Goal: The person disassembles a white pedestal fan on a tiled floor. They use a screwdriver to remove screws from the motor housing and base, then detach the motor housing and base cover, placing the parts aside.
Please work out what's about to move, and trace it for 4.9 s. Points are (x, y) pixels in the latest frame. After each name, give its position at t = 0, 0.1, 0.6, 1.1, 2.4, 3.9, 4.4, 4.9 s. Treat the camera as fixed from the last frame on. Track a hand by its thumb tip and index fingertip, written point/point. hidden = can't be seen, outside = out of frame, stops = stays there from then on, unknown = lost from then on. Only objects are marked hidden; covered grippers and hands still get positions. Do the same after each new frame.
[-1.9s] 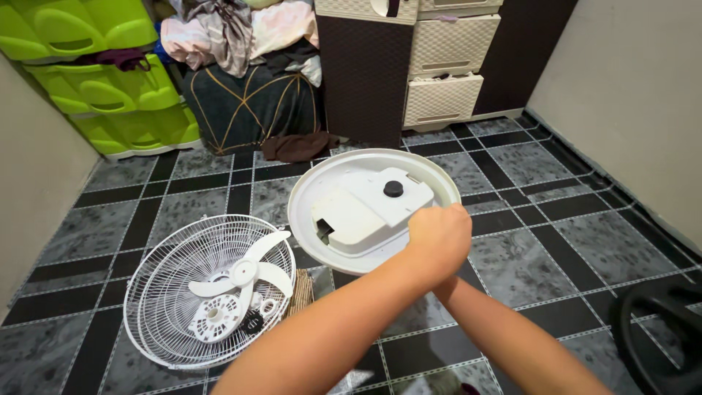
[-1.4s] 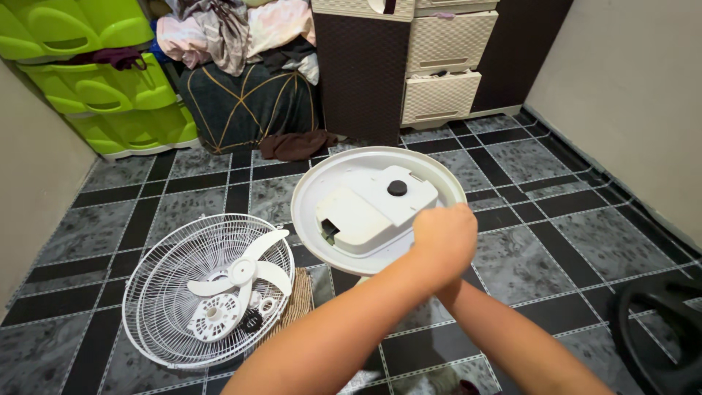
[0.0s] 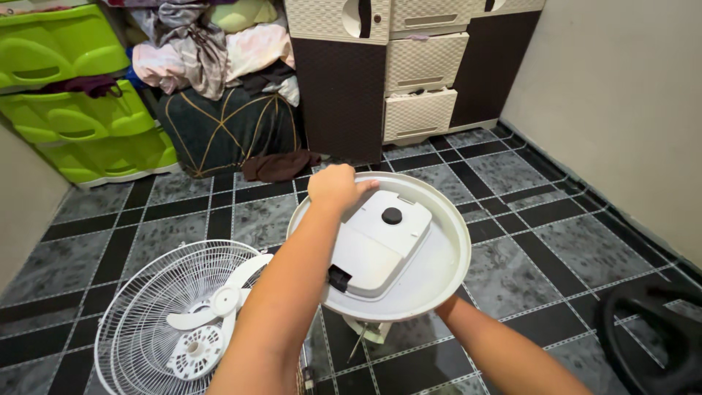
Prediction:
round white fan base cover: (380, 245) (389, 232) (391, 228) (380, 213) (282, 193) (313, 270) (310, 275) (304, 278)
white fan body with black bottom plate: (375, 324) (374, 323) (372, 320) (370, 319) (369, 257) (343, 252) (344, 252) (353, 257)
left hand: (382, 186)/(349, 183) (383, 165)/(353, 165) (380, 157)/(351, 157) (338, 144)/(313, 152) (264, 247)/(243, 238) (310, 292)/(316, 273) (304, 303)/(310, 288) (328, 268)/(328, 257)
right hand: (397, 257)/(397, 241) (401, 256)/(401, 239) (396, 258)/(397, 242) (382, 257)/(384, 240) (400, 257)/(395, 237) (328, 295)/(330, 235) (331, 294)/(330, 233) (360, 303)/(336, 236)

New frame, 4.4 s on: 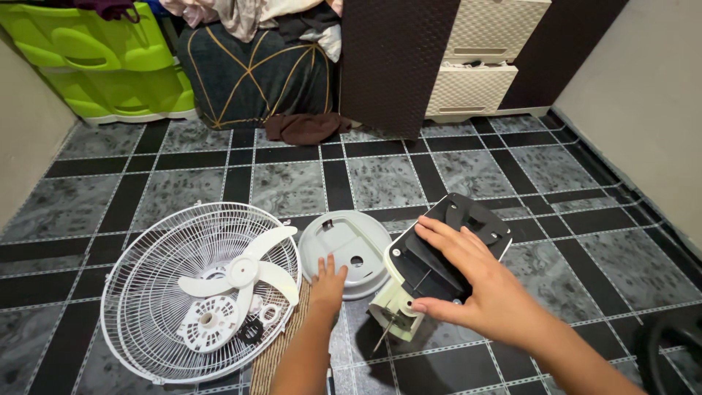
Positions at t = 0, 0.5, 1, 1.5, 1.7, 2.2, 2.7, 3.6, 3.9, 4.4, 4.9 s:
white fan body with black bottom plate: (439, 260) (456, 271) (481, 292) (459, 281) (456, 286) (443, 293) (443, 263) (436, 273) (440, 270) (449, 266) (460, 262)
screwdriver with dark translucent handle: (336, 382) (336, 382) (336, 382) hidden hidden hidden hidden hidden outside (332, 331) (375, 277)
left hand: (335, 283)/(343, 267) (388, 261)/(386, 247) (467, 297)/(419, 245) (456, 283)/(445, 268) (455, 289)/(444, 273) (442, 318)/(428, 283) (438, 276)/(426, 250) (336, 382)/(324, 367) (330, 386)/(318, 366) (325, 325)/(313, 303) (359, 223)/(344, 194)
right hand: (417, 310)/(420, 232) (460, 330)/(434, 239) (465, 381)/(481, 255) (461, 329)/(482, 252) (462, 332)/(478, 253) (450, 349)/(487, 265) (452, 308)/(492, 229) (455, 310)/(465, 267) (458, 306)/(471, 262) (466, 301)/(475, 262) (501, 280)/(483, 255)

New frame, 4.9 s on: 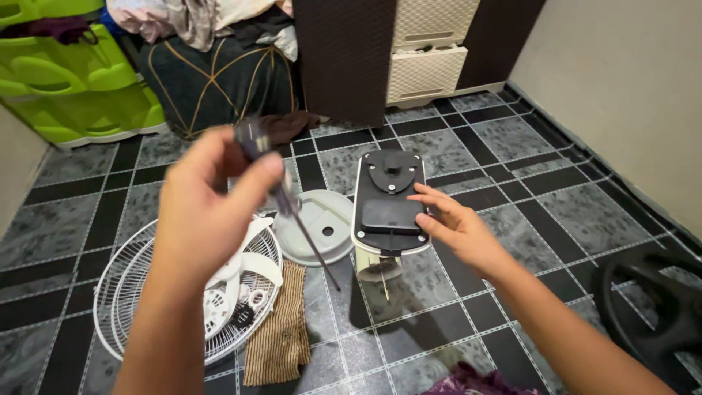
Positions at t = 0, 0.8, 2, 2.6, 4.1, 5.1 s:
white fan body with black bottom plate: (391, 211) (391, 209) (389, 210) (385, 219) (384, 219) (393, 251)
screwdriver with dark translucent handle: (285, 200) (434, 108) (461, 103) (544, 124) (634, 186) (653, 151)
left hand: (274, 165)/(263, 147) (415, 52)/(407, 13) (449, 69)/outside (502, 94)/outside (538, 101)/(569, 27) (660, 136)/(537, 118)
right hand: (422, 219)/(409, 203) (423, 219)/(411, 202) (423, 215)/(419, 192) (413, 212)/(401, 220) (415, 218)/(399, 223) (411, 224)/(393, 225)

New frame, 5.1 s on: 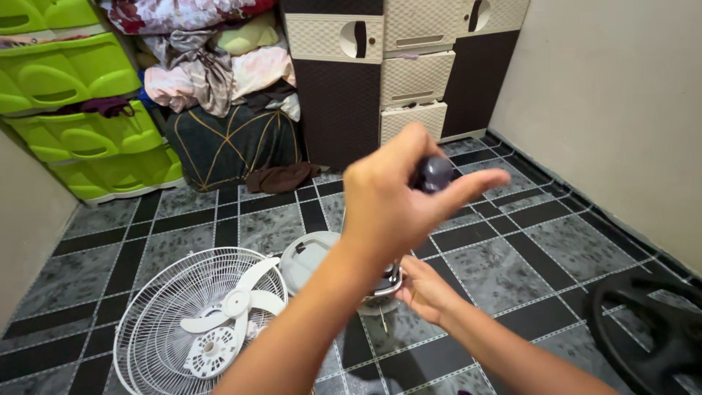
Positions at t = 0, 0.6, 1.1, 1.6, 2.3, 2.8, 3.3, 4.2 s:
white fan body with black bottom plate: (382, 281) (379, 282) (389, 276) (383, 287) (373, 266) (388, 278) (383, 260) (389, 278)
screwdriver with dark translucent handle: (430, 181) (419, 203) (397, 200) (439, 191) (414, 219) (413, 178) (378, 183) (406, 174)
left hand: (496, 175)/(435, 168) (453, 198)/(451, 145) (448, 198)/(421, 139) (491, 195)/(453, 168) (457, 194)/(457, 148) (456, 163)/(442, 125) (430, 151)/(387, 143) (450, 145)/(411, 137)
right hand: (395, 256)/(381, 259) (396, 256)/(381, 258) (409, 249)/(395, 253) (402, 256)/(386, 259) stops

